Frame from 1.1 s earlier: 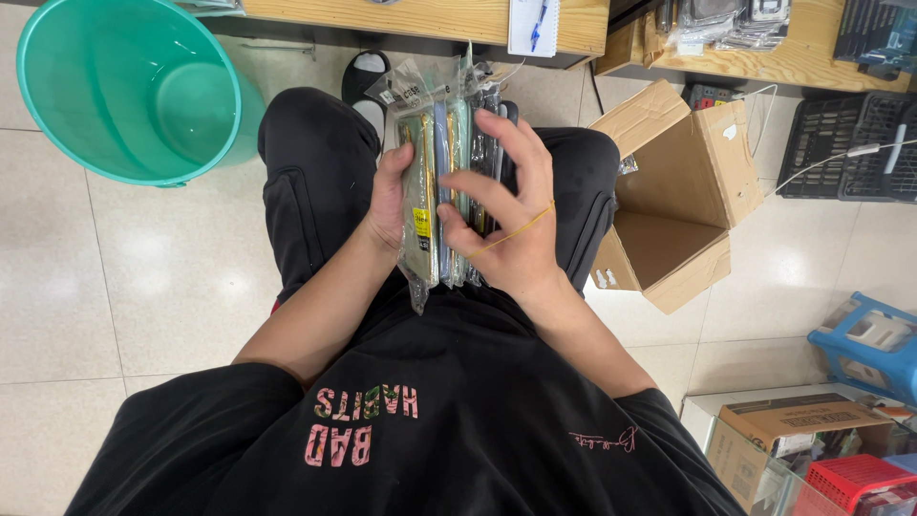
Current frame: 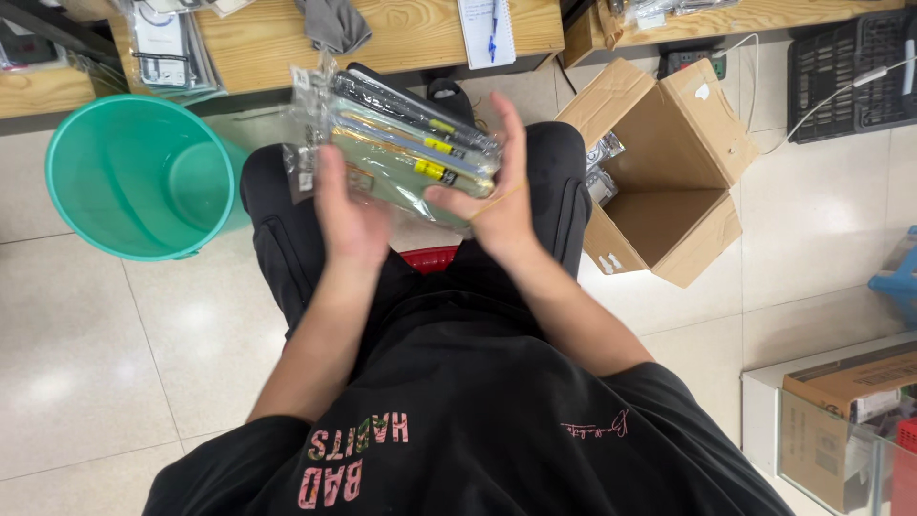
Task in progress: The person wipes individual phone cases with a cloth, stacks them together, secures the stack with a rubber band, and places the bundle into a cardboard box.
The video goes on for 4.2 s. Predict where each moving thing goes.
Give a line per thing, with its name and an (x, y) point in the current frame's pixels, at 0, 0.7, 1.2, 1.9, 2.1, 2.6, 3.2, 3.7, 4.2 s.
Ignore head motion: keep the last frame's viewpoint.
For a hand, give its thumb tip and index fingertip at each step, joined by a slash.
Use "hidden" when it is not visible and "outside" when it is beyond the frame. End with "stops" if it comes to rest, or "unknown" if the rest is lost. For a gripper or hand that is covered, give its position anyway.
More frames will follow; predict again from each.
stack of plastic-wrapped phone cases: (401, 151) (440, 290) (414, 267) (425, 299) (445, 281) (375, 224) (418, 235) (463, 189) (535, 180)
yellow rubber band: (507, 196) (473, 268) (520, 174) (466, 164) (461, 180) (447, 226) (432, 208) (421, 196) hidden
left hand: (330, 156)/(353, 130) (464, 333)/(438, 248) (427, 301)/(418, 257) (405, 336)/(442, 272) (451, 292)/(453, 227) (386, 220)/(372, 208) (428, 264)/(388, 205) (351, 252)/(394, 197) (552, 207)/(492, 121)
right hand: (426, 204)/(501, 105) (438, 343)/(390, 233) (520, 121)/(436, 109) (440, 143)/(434, 158) (364, 166)/(389, 142) (384, 252)/(419, 141) (419, 232)/(417, 182) (495, 167)/(497, 164) (552, 163)/(555, 108)

